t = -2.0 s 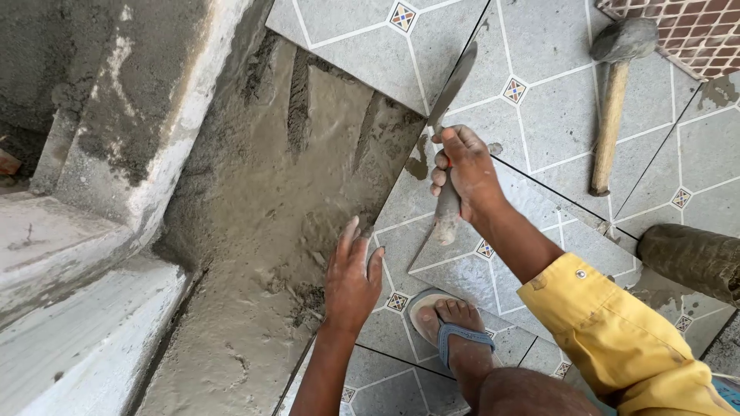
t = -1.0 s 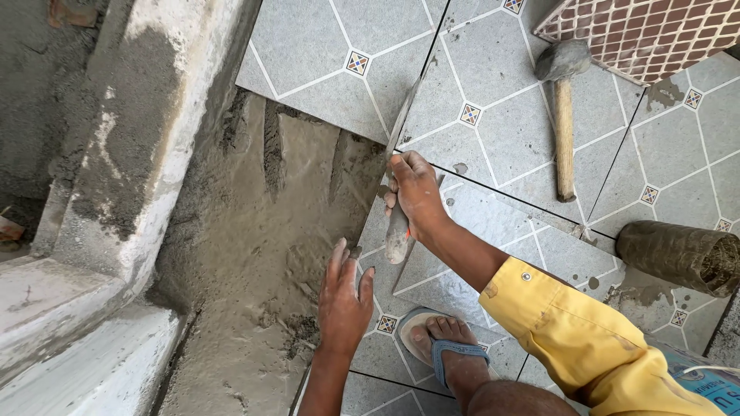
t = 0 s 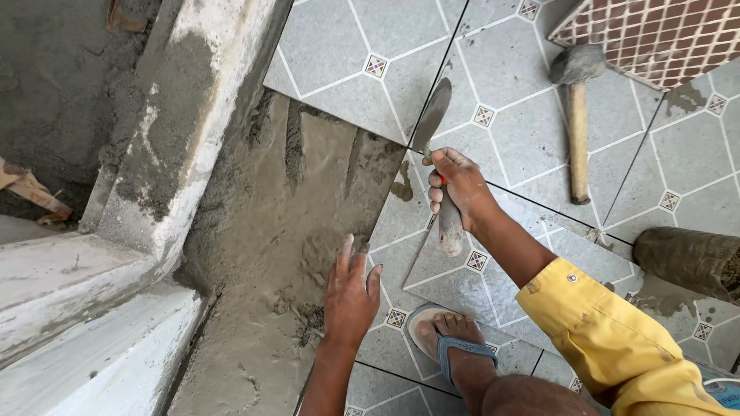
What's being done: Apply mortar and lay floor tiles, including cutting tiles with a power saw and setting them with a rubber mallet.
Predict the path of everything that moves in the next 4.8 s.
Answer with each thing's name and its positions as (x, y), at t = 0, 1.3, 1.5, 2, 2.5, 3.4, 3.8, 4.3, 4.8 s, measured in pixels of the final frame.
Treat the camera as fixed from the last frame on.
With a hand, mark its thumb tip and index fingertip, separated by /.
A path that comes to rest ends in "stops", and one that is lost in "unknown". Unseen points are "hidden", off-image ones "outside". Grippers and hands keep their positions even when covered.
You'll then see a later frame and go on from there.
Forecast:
orange-handled trowel: (423, 135) (423, 132) (476, 166) (518, 175) (520, 173) (514, 170) stops
left hand: (377, 270)/(361, 256) (375, 266)/(360, 250) (372, 264)/(356, 248) (386, 262)/(372, 241) (392, 261)/(377, 241) (411, 250)/(389, 250) (397, 268)/(381, 252) (425, 164)/(406, 130) (436, 183)/(421, 149)
right hand: (434, 151)/(426, 165) (420, 160)/(413, 171) (482, 195)/(481, 194) (517, 204)/(531, 187) (518, 205)/(533, 189) (523, 182)/(541, 155) (555, 164)/(574, 144) (533, 196)/(554, 183) (575, 145)/(587, 138)

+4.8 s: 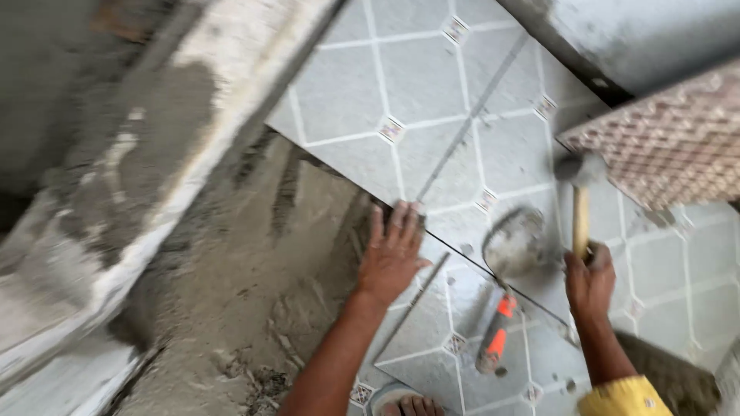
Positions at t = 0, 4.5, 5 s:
rubber mallet with wooden handle: (580, 210) (550, 224) (550, 224)
right hand: (570, 252)/(581, 247) (415, 201)/(415, 198) (412, 203)/(416, 201)

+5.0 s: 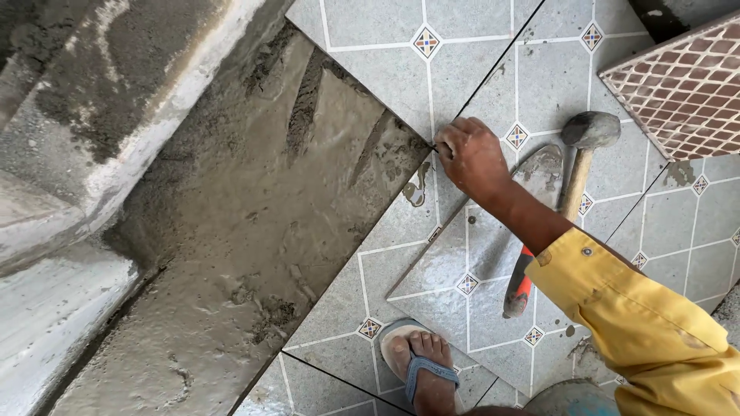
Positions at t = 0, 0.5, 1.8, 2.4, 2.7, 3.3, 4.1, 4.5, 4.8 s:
right hand: (440, 142)/(443, 141) (445, 141)/(441, 137) (441, 142)/(446, 141) (443, 140)/(450, 133) (437, 154)/(445, 147) (443, 149)/(447, 143) (456, 143)/(461, 140) (452, 145)/(454, 145) (450, 146)/(452, 142)

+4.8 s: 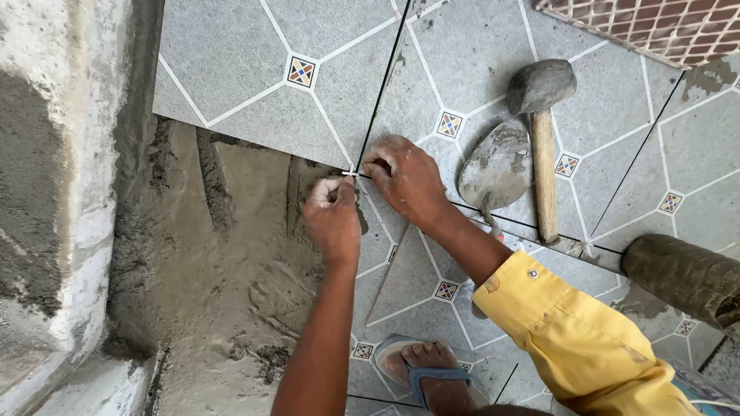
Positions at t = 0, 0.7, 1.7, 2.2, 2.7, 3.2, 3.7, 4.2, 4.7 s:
left hand: (349, 181)/(354, 186) (351, 180)/(353, 182) (350, 179)/(351, 183) (350, 177)/(348, 186) (350, 178)/(355, 181) (344, 177)/(343, 175) (353, 181)/(354, 184) stops
right hand: (367, 169)/(370, 162) (358, 167)/(352, 160) (361, 165)/(346, 162) (360, 171)/(351, 170) (357, 170)/(356, 161) (362, 165)/(364, 158) (363, 169)/(360, 158) (359, 169)/(364, 163) (363, 161)/(366, 138)

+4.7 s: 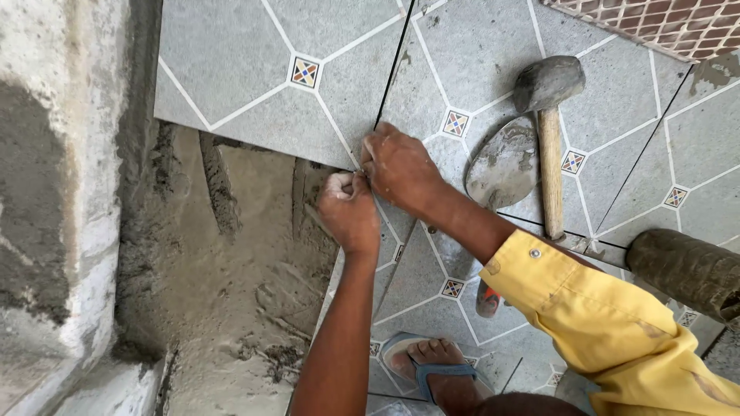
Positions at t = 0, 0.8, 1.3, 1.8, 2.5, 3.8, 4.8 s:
orange-handled trowel: (498, 188) (498, 188) (498, 188) (498, 188) (498, 188) (498, 188) (458, 202)
right hand: (368, 163)/(370, 140) (369, 168)/(373, 166) (362, 154)/(368, 153) (369, 168)/(370, 151) (370, 179)/(372, 151) (438, 188)/(447, 167) (463, 263)/(470, 248)

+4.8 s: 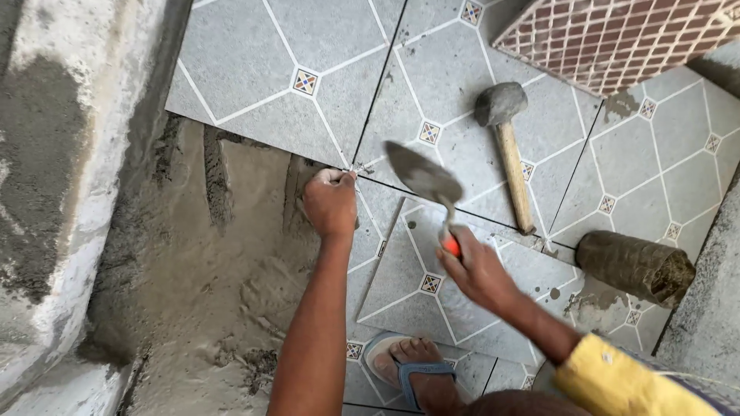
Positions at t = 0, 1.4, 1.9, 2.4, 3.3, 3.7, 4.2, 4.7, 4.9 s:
orange-handled trowel: (437, 186) (406, 185) (407, 183) (410, 186) (411, 189) (447, 176) (413, 182) (399, 194) (397, 197)
right hand: (442, 250)/(447, 239) (418, 238)/(433, 211) (422, 234)/(432, 207) (418, 234)/(433, 210) (421, 239)/(436, 225) (437, 235)/(455, 224) (421, 238)/(437, 216) (405, 243)/(424, 225) (401, 244)/(422, 229)

